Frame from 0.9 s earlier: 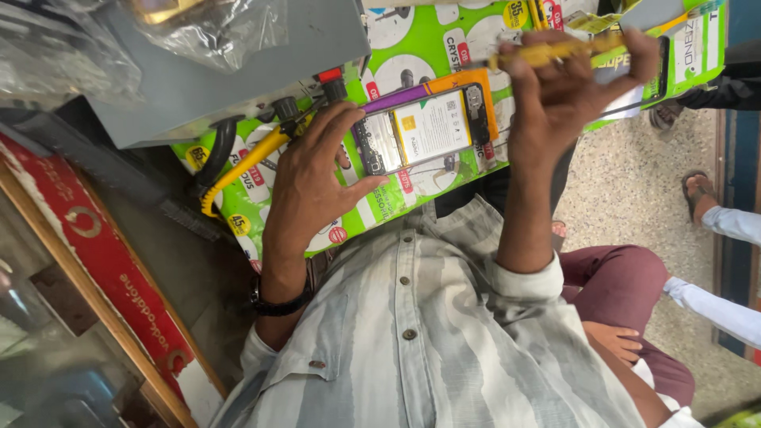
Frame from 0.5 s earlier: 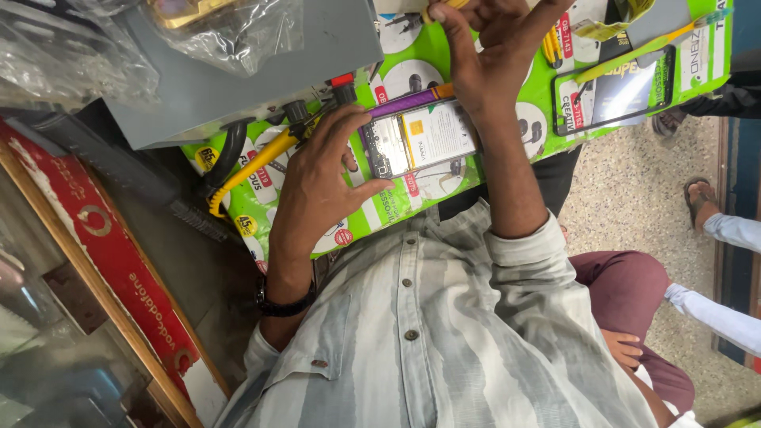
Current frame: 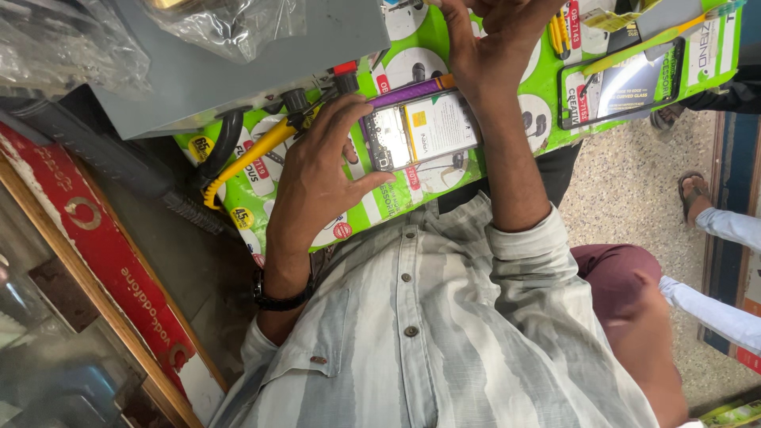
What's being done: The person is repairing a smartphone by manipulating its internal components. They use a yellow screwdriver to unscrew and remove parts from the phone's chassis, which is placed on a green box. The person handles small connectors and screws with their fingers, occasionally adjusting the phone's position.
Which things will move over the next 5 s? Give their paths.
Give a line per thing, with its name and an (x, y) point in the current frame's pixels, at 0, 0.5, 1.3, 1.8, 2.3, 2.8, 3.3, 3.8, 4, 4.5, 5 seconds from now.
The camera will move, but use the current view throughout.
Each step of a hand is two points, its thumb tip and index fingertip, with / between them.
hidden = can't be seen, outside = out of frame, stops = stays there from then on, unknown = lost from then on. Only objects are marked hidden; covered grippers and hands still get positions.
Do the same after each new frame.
yellow screwdriver: (477, 28) (491, 56) (448, 95) (442, 98) (441, 102) (441, 102) (439, 103) (439, 104) (437, 106) (413, 186) (402, 201)
right hand: outside (514, 35)/(603, 0) (423, 106)/(491, 61) (416, 109)/(486, 62) (416, 114)/(485, 70) (417, 112)/(486, 66) (415, 110)/(479, 68) (417, 109)/(484, 69) (413, 113)/(482, 67) (398, 196)/(414, 194) (400, 216)/(403, 212)

